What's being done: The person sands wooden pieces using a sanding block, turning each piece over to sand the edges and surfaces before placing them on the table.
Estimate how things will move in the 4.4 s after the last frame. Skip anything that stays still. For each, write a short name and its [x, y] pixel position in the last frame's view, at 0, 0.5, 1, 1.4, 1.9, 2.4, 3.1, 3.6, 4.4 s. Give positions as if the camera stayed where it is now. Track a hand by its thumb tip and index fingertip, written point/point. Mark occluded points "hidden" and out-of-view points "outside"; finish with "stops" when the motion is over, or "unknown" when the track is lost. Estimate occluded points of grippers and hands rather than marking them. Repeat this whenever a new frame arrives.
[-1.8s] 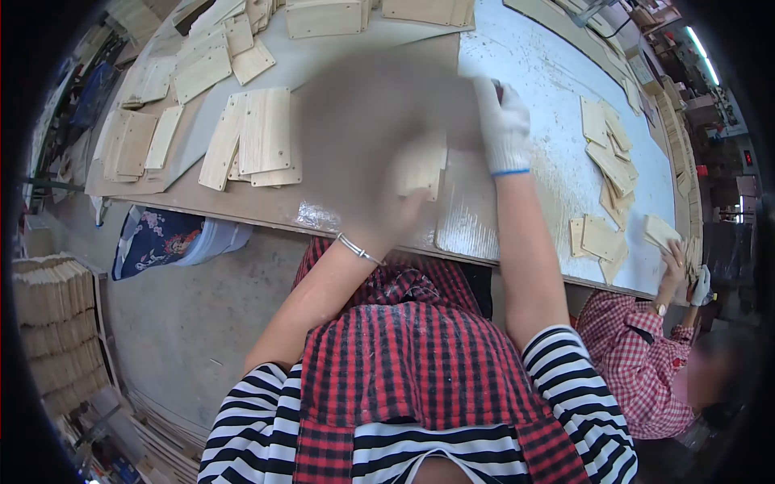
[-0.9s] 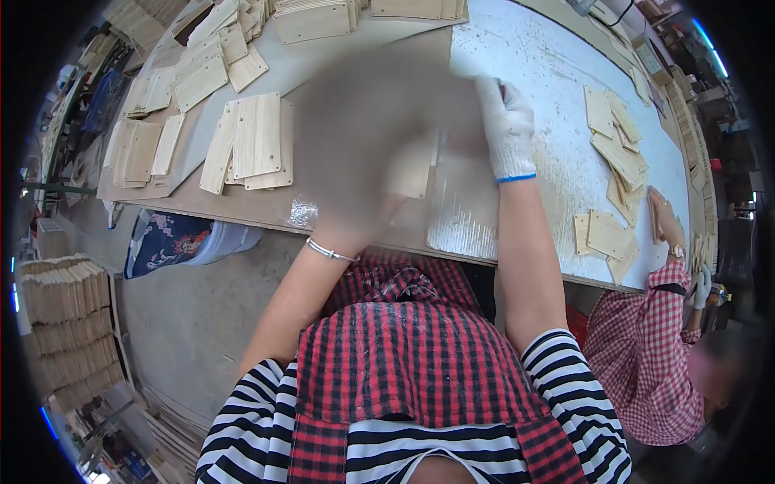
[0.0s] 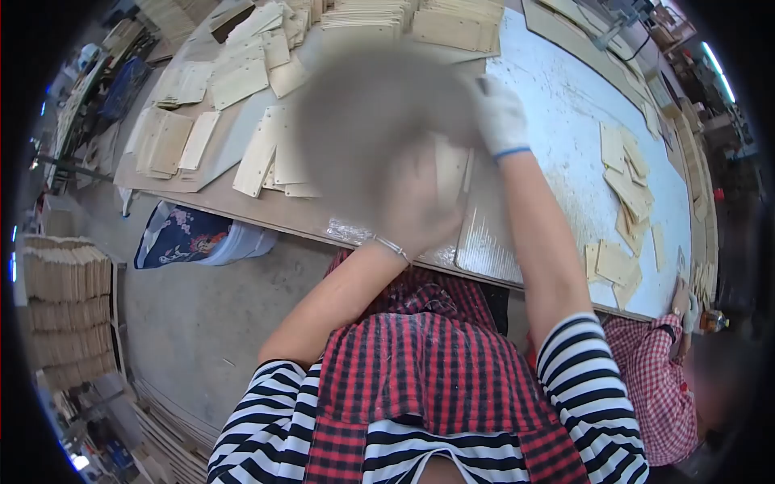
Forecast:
dark red sanding block: [463, 111] [621, 172] [628, 195] [622, 186] [591, 172] [605, 202] [455, 211] [483, 193] [514, 173]
thin wooden plate with corner holes: [443, 173] [307, 149] stops
thin wooden plate with corner holes: hidden hidden [660, 176] [668, 188] [660, 193] hidden hidden [452, 180] [451, 195]
thin wooden plate with corner holes: hidden hidden hidden hidden [623, 216] [576, 181] stops
left hand: [449, 192]/[436, 148] [516, 168]/[529, 130] [611, 157]/[611, 135] [641, 201]/[645, 176] [614, 186]/[621, 165] [425, 166]/[426, 142] [416, 205]/[413, 181] [427, 200]/[424, 173] [424, 218]/[415, 188]
right hand: [467, 86]/[471, 81] [649, 179]/[640, 167] [661, 194]/[646, 173] [653, 201]/[649, 181] [617, 200]/[642, 186] [642, 202]/[630, 178] [454, 179]/[458, 164] [454, 129]/[457, 108] [523, 139]/[521, 138]

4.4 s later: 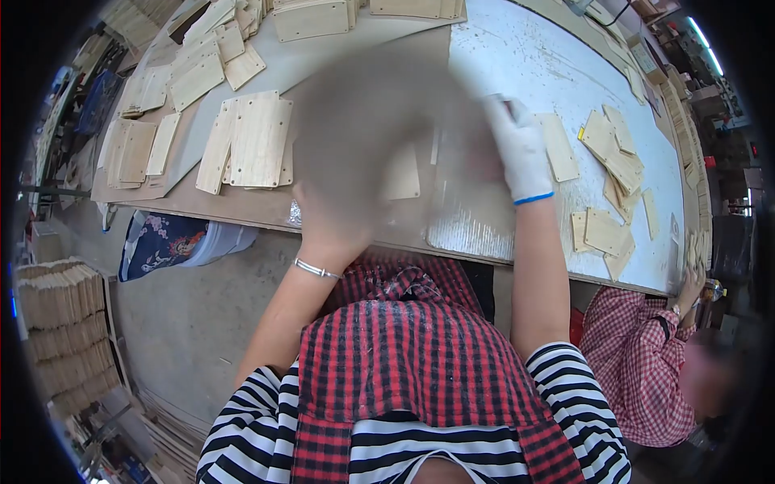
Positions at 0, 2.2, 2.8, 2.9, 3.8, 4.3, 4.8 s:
dark red sanding block: [482, 139] [441, 95] [469, 81] [474, 79] [479, 83] [476, 85] [467, 86]
stack of thin wooden plates: [248, 142] [330, 136] [379, 156] [380, 154] [384, 182] [378, 210] [378, 210]
left hand: [382, 196]/[368, 164] [322, 148]/[277, 108] [366, 167]/[350, 97] [375, 172]/[363, 98] [399, 162]/[413, 93] [327, 126]/[331, 89] [280, 109]/[278, 73]
right hand: [488, 101]/[488, 102] [447, 65]/[464, 72] [483, 57]/[484, 59] [491, 57]/[489, 59] [500, 52]/[485, 58] [487, 52]/[479, 61] [489, 57]/[475, 62]

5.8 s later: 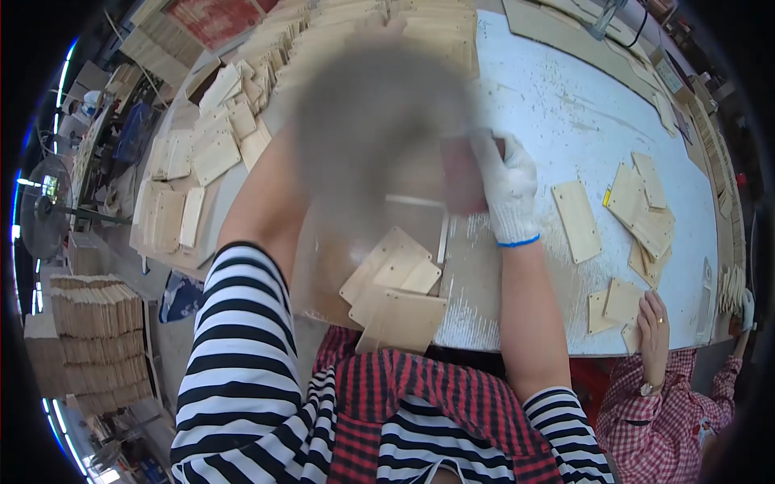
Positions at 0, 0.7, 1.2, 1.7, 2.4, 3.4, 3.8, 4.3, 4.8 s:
dark red sanding block: [466, 173] [492, 160] [504, 151] [555, 184] [638, 259] hidden hidden hidden [497, 228]
stack of thin wooden plates: [394, 294] [406, 200] [415, 139] [404, 108] hidden [408, 100] stops
thin wooden plate with corner holes: [576, 221] [576, 221] [576, 221] [576, 221] [490, 225] [419, 258] [407, 262] [411, 252] [413, 266]
left hand: [407, 41]/[393, 25] [367, 293]/[355, 265] [399, 130]/[395, 99] [424, 82]/[435, 59] [477, 243]/[467, 196] [399, 290]/[379, 247] [364, 296]/[356, 268] [403, 293]/[374, 250] [432, 298]/[413, 261]
right hand: [477, 136]/[479, 137] [518, 128]/[506, 129] [538, 123]/[527, 121] [565, 137]/[557, 129] [692, 264]/[673, 233] [400, 197]/[402, 195] [386, 220]/[386, 191] [401, 163]/[400, 161] [516, 189]/[508, 190]

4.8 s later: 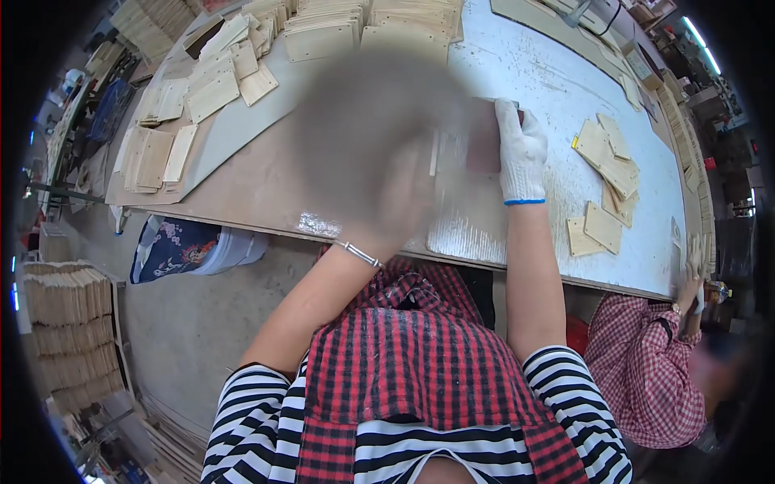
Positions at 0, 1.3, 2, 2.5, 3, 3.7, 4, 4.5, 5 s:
dark red sanding block: [487, 136] hidden [648, 240] [607, 204] [507, 167] [400, 195] [432, 170] [483, 130] [410, 201]
thin wooden plate with corner holes: [409, 175] [362, 162] [264, 175] stops
thin wooden plate with corner holes: [603, 226] [603, 226] [605, 231] [534, 176] [416, 175] [412, 173] [410, 172] [406, 177] [407, 171]
thin wooden plate with corner holes: [580, 237] [580, 237] [566, 209] [553, 185] stops
left hand: [430, 199]/[416, 155] [376, 189]/[340, 129] [598, 246]/[608, 218] [510, 164]/[511, 134] [414, 201]/[403, 171] [359, 189]/[345, 150] [405, 192]/[384, 154] [411, 204]/[402, 174] [369, 175]/[354, 138]
right hand: [502, 100]/[494, 107] [468, 99]/[471, 106] [681, 244]/[678, 228] [649, 198]/[637, 182] [548, 134]/[535, 128] [383, 141]/[391, 123] [407, 86]/[408, 79] [505, 96]/[496, 105] [402, 145]/[411, 128]

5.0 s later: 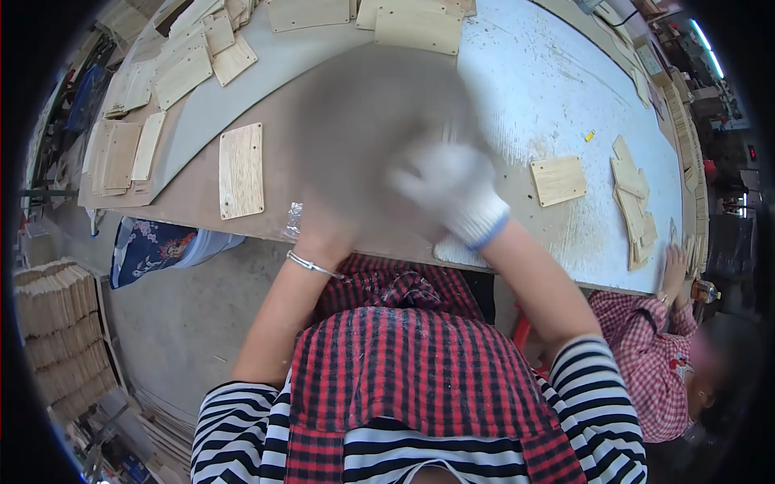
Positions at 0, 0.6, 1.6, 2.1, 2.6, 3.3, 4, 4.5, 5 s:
dark red sanding block: [418, 206] hidden [442, 171] [485, 142] [546, 130] [604, 149] [428, 201] [470, 155] [510, 112]
thin wooden plate with corner holes: [422, 175] [423, 166] hidden hidden [243, 165] [237, 169] stops
thin wooden plate with corner holes: [558, 180] [558, 180] [558, 180] [558, 180] [558, 180] [453, 166] [428, 171] [410, 174] [410, 175]
left hand: [371, 177]/[352, 130] [421, 166]/[402, 117] [345, 156]/[349, 145] [326, 185]/[329, 152] [225, 163]/[191, 142] [454, 192]/[455, 151] [387, 193]/[375, 158] [354, 190]/[346, 154] [390, 186]/[387, 160]
right hand: [411, 139]/[421, 117] [418, 70]/[417, 69] [453, 90]/[493, 36] [484, 75]/[470, 39] [577, 101]/[557, 106] [639, 150]/[623, 129] [415, 151]/[419, 131] [401, 130]/[404, 110] [540, 82]/[523, 89]

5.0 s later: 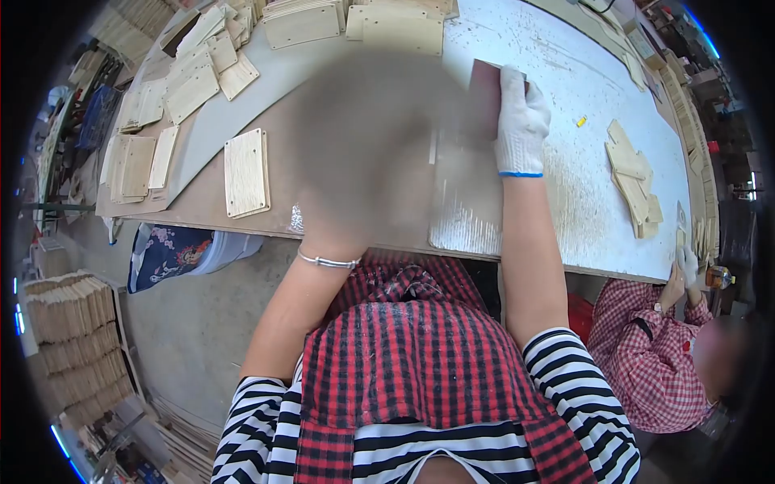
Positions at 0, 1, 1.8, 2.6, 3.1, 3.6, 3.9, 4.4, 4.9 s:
dark red sanding block: [487, 100] hidden hidden [569, 160] [627, 190] [590, 153] [506, 154] [499, 141] [490, 126]
thin wooden plate with corner holes: [395, 166] [401, 168] [396, 168] [251, 168] stops
thin wooden plate with corner holes: hidden hidden hidden [665, 165] [629, 146] [436, 168] [409, 167] [383, 158] [401, 158]
left hand: [381, 177]/[375, 153] [372, 179]/[361, 152] [351, 169]/[324, 131] [439, 142]/[437, 90] [607, 149]/[609, 133] [415, 204]/[390, 175] [385, 196]/[388, 178] [368, 184]/[359, 154] [401, 186]/[384, 149]
right hand: [509, 67]/[498, 77] [402, 127]/[405, 104] [389, 119]/[392, 80] [606, 116]/[591, 109] [668, 192]/[652, 168] [630, 138]/[606, 130] [531, 121]/[521, 124] [388, 98]/[398, 96] [396, 65]/[408, 72]

